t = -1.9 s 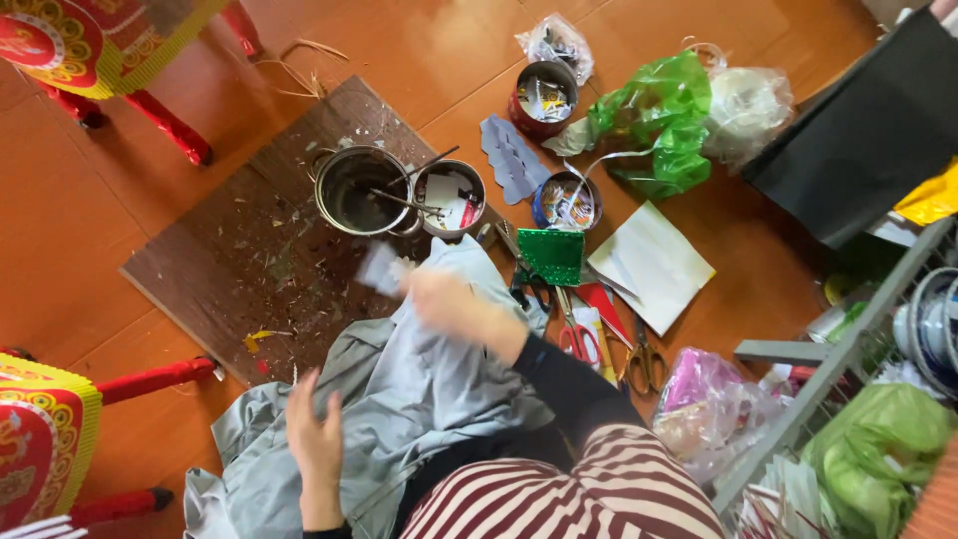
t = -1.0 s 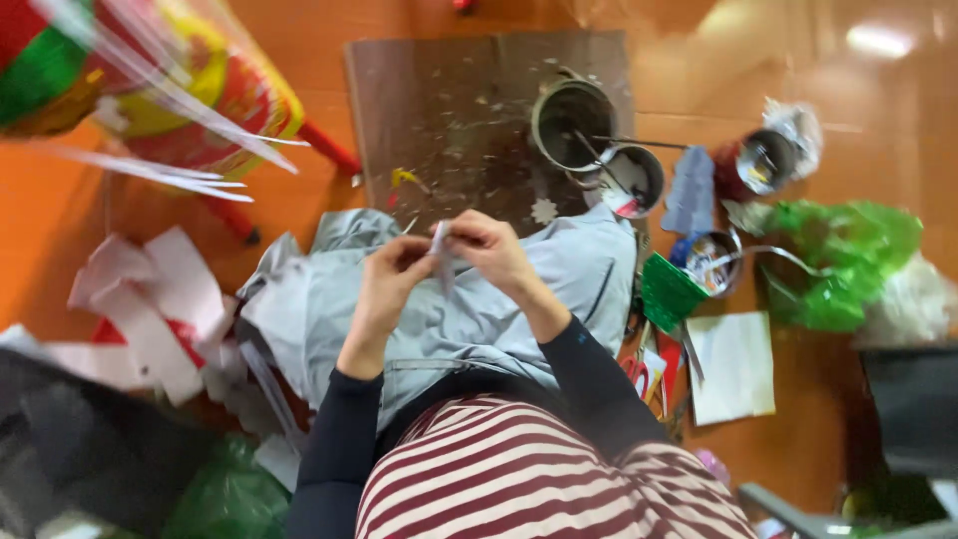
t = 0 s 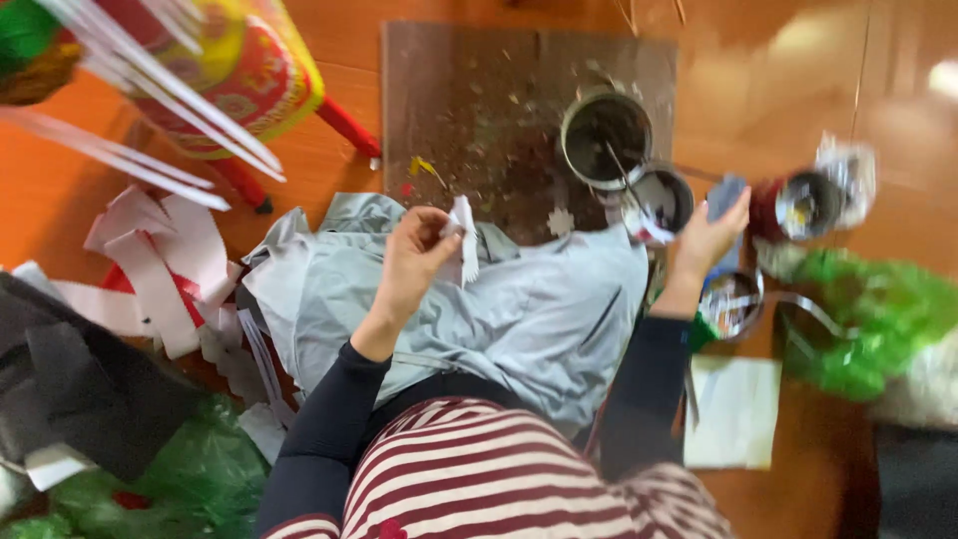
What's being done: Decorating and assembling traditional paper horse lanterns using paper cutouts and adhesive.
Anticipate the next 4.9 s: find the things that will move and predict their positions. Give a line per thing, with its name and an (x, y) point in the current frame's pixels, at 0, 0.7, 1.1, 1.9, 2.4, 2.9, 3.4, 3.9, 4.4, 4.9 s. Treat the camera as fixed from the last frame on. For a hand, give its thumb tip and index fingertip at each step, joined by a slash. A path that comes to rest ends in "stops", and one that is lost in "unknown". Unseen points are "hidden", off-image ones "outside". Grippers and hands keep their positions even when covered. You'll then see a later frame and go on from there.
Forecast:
white fringed paper cutout: (464, 240) (379, 244) (367, 274) (250, 254) (249, 229) (271, 242) (279, 253) (294, 261) (331, 270) (326, 274)
glue brush with white tip: (624, 177) (624, 177) (624, 177) (655, 179) (615, 188) (472, 39) outside outside outside (425, 8)
grey-blue scalloped paper: (724, 198) (707, 345) stops
left hand: (455, 232)/(447, 215) (377, 234)/(368, 224) (370, 251)/(366, 236) (212, 216)/(211, 205) (195, 186)/(198, 189) (228, 199)/(229, 205) (241, 211)/(237, 214) (267, 232)/(260, 228) (318, 239)/(315, 230) (303, 246)/(315, 233)
right hand: (706, 198)/(749, 185) (395, 221)/(393, 208) (415, 218)/(407, 208) (666, 207)/(668, 191) (609, 210)/(609, 202) (529, 107)/(511, 74) (530, 1)/outside outside outside (493, 45)/(491, 35)

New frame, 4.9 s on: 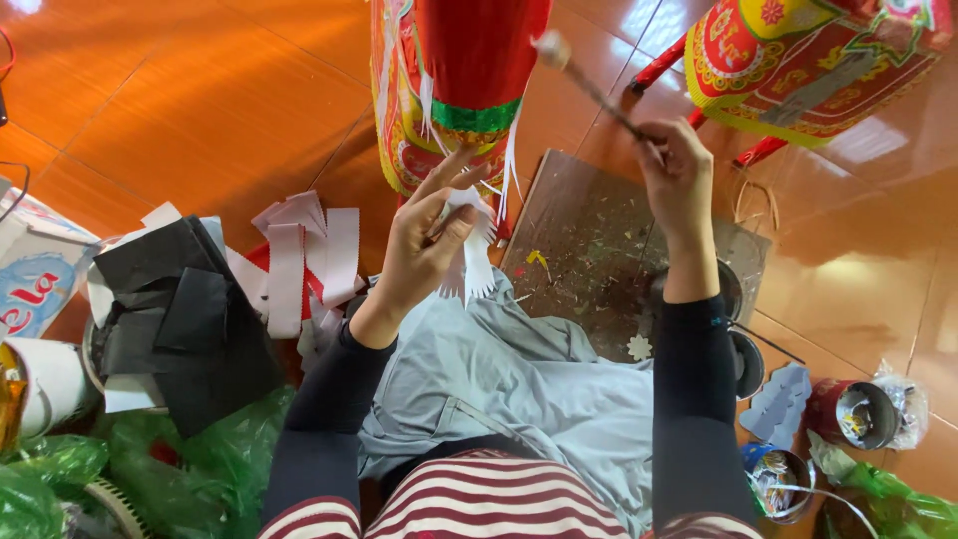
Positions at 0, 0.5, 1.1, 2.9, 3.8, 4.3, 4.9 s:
white fringed paper cutout: (473, 243) (474, 241) (479, 238) (516, 22) (495, 33) stops
glue brush with white tip: (602, 99) (684, 48) (546, 55) hidden (663, 111) (624, 192) (577, 123)
left hand: (472, 213)/(482, 208) (472, 212)/(490, 203) (479, 205)/(497, 196) (506, 34)/outside (457, 82)/(472, 28) (449, 125)/(450, 54) (441, 146)/(433, 72)
right hand: (636, 140)/(638, 132) (703, 104)/(706, 86) (733, 102)/(725, 89) outside (537, 100)/(543, 82) (575, 92)/(559, 47) (559, 207)/(569, 172)

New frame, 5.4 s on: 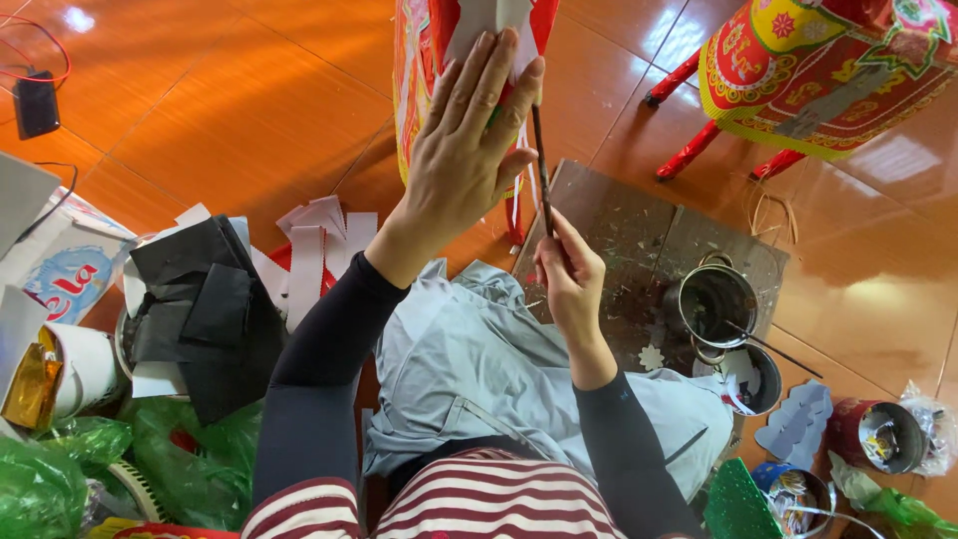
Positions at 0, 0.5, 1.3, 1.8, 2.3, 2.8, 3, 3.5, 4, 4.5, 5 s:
glue brush with white tip: (542, 172) (622, 253) (705, 321) (693, 331) (677, 318) stops
left hand: (543, 150)/(533, 61) (510, 143)/(502, 81) (442, 159)/(436, 88) unknown
right hand: (544, 245)/(545, 209) (604, 312)/(611, 282) (699, 363)/(705, 345) (704, 356)/(714, 348) (736, 462)/(733, 461) (675, 368)/(681, 364) (690, 360)/(695, 357) (665, 349)/(672, 355) (674, 349)/(676, 349) (668, 345)/(669, 347) (679, 358)/(679, 356)

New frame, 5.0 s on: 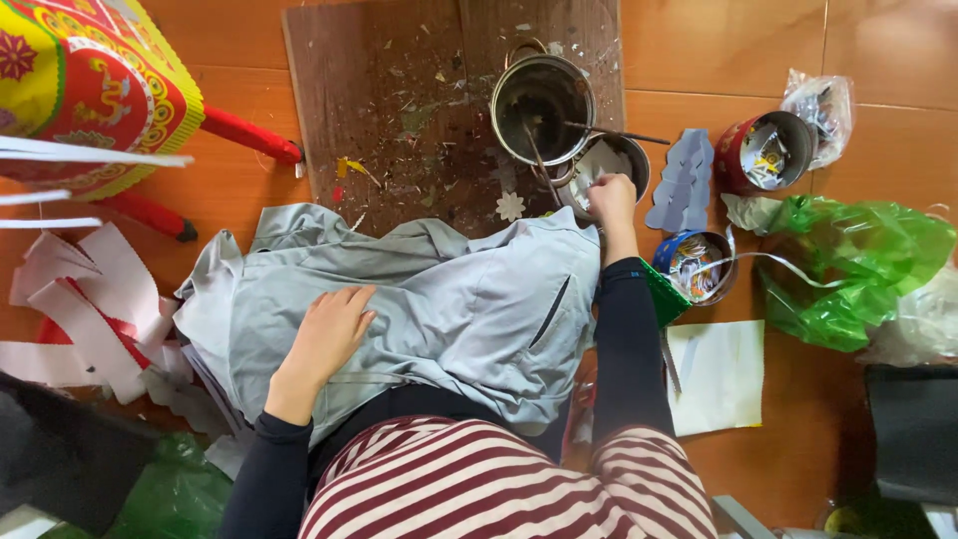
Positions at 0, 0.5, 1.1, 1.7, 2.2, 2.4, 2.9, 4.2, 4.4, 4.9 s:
paper eye cutout: hidden (480, 234) (359, 246) (349, 251) (41, 290) outside outside outside outside hidden
paper eye cutout: hidden (480, 234) (378, 246) (370, 267) (268, 199) (41, 18) outside outside outside hidden
left hand: (373, 316)/(371, 289) (419, 277)/(438, 256) (365, 259)/(371, 247) (352, 268)/(360, 254) (54, 301)/(34, 287) outside outside outside outside (23, 246)/(14, 229)
right hand: (592, 189)/(592, 185) (499, 243)/(499, 240) (375, 262)/(368, 185) (381, 239)/(359, 221) (271, 181)/(272, 172) (46, 5)/outside outside outside outside (321, 125)/(312, 113)

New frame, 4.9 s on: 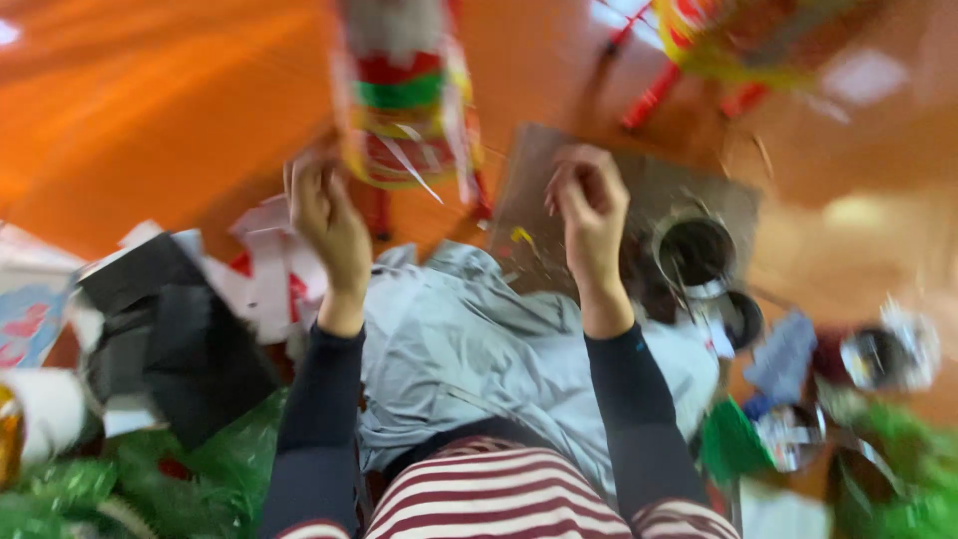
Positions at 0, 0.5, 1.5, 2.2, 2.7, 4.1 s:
red tin of paper cutouts: (861, 356) (861, 356) (814, 325) (751, 322) stops
left hand: (339, 170)/(344, 157) (424, 277)/(426, 271) (422, 272)/(424, 272) stops
right hand: (571, 167)/(571, 157) (741, 366)/(735, 366) (755, 345)/(777, 323) (748, 325)/(750, 322) (735, 334)/(744, 328) (738, 321)/(741, 322)

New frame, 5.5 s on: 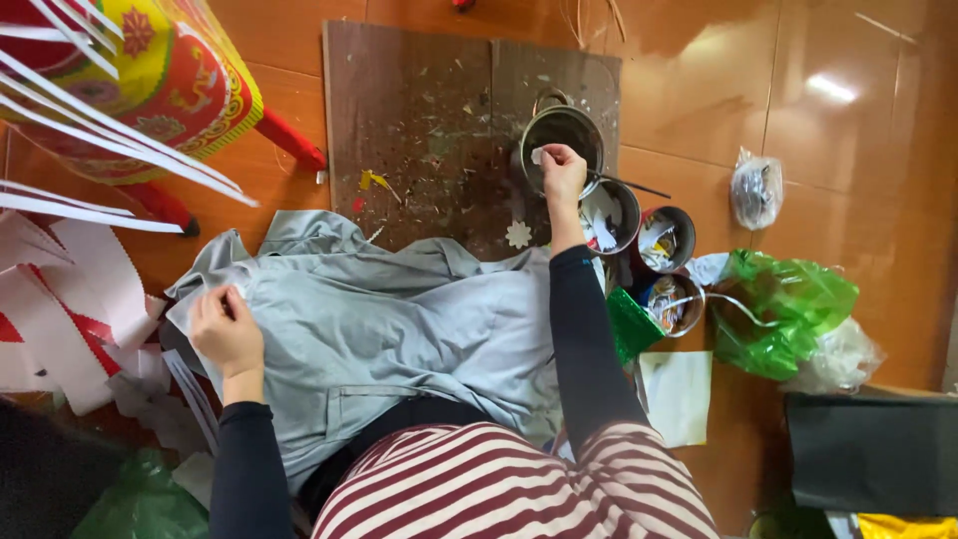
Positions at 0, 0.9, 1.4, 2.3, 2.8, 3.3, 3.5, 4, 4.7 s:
small round paper cutout: (239, 279) (243, 285) (377, 237) (384, 242) (357, 260) outside outside hidden hidden
small round paper cutout: (539, 156) (536, 163) (438, 209) (395, 241) (380, 268) (259, 13) (199, 34) hidden hidden
left hand: (231, 287)/(231, 292) (246, 284)/(245, 287) (368, 243)/(373, 232) (373, 252)/(381, 236) (340, 265)/(347, 253) outside (8, 139)/outside (82, 151)/outside (31, 174)/outside
right hand: (544, 149)/(544, 145) (537, 158)/(537, 153) (452, 211)/(444, 201) (410, 250)/(393, 239) (400, 264)/(380, 260) (301, 20)/outside (238, 46)/(205, 8) (243, 30)/outside (264, 24)/outside

